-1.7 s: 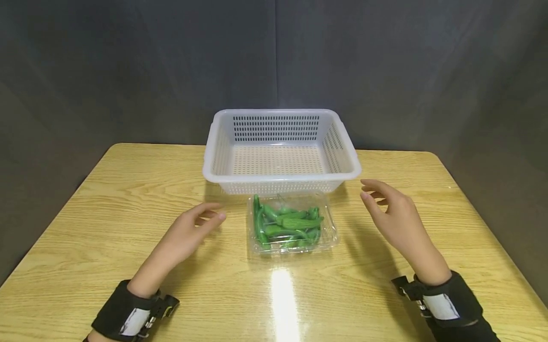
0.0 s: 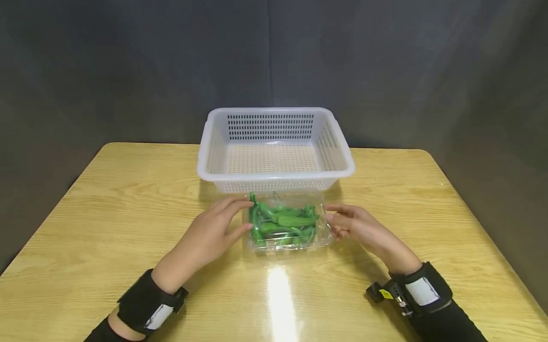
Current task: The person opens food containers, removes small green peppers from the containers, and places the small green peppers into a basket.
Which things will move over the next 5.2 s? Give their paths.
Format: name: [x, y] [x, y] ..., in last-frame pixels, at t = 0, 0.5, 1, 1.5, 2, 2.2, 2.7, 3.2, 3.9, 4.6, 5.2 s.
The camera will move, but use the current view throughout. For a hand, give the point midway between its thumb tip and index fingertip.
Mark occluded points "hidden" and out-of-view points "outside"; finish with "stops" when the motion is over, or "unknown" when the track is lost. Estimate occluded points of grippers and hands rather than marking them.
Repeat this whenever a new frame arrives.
left hand: [255, 213] [264, 236] [265, 235] [263, 231] [262, 228] [260, 226] stops

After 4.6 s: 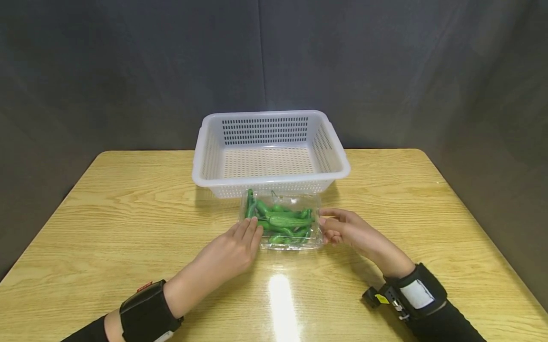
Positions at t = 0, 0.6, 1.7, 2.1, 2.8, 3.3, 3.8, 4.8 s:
left hand: [256, 230] [255, 228] [279, 227] [291, 229] [304, 230] [308, 228] [310, 225] [318, 223]

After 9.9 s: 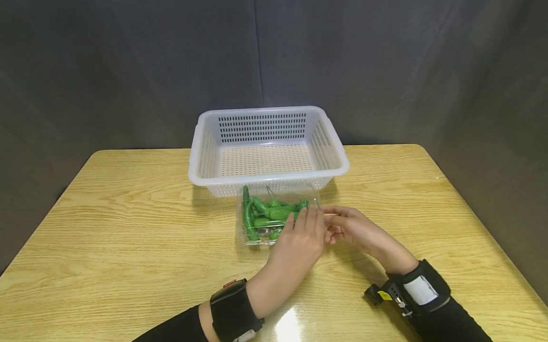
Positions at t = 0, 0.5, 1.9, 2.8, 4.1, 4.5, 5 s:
clear plastic clamshell container: [279, 217] [282, 217] [283, 229] [274, 239] [255, 249] [257, 249] [257, 243]
left hand: [315, 218] [305, 218] [285, 204] [240, 196] [181, 238] [187, 246] [189, 247]
right hand: [320, 213] [321, 215] [327, 210] [317, 207] [308, 207] [313, 208] [313, 204]

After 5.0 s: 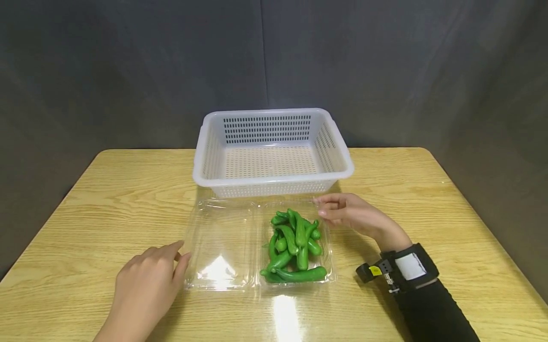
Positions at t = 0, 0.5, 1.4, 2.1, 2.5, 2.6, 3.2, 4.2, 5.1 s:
clear plastic clamshell container: [260, 245] [262, 238] stops
pair of small green peppers: [295, 235] [295, 227] stops
left hand: [193, 248] [196, 239] [198, 236] [204, 231] [232, 237] [241, 239] [252, 253] [254, 262] [254, 261]
right hand: [317, 206] [316, 202] [316, 198] [317, 196] [319, 197] [320, 198] [321, 201] [295, 223] [296, 231]

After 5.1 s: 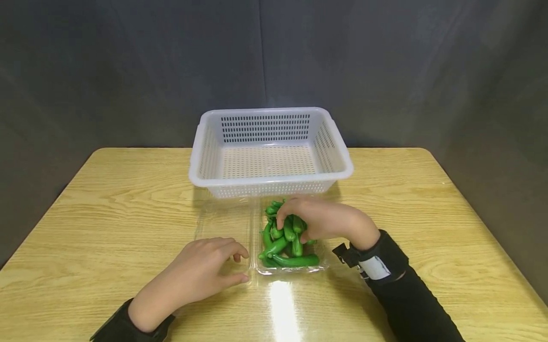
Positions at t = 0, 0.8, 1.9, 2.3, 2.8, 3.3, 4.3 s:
pair of small green peppers: [294, 226] [284, 225] [290, 192] [304, 176] [316, 164] [324, 163] [324, 167]
right hand: [293, 232] [281, 227] [287, 195] [302, 180] [313, 169] [318, 166] [318, 167]

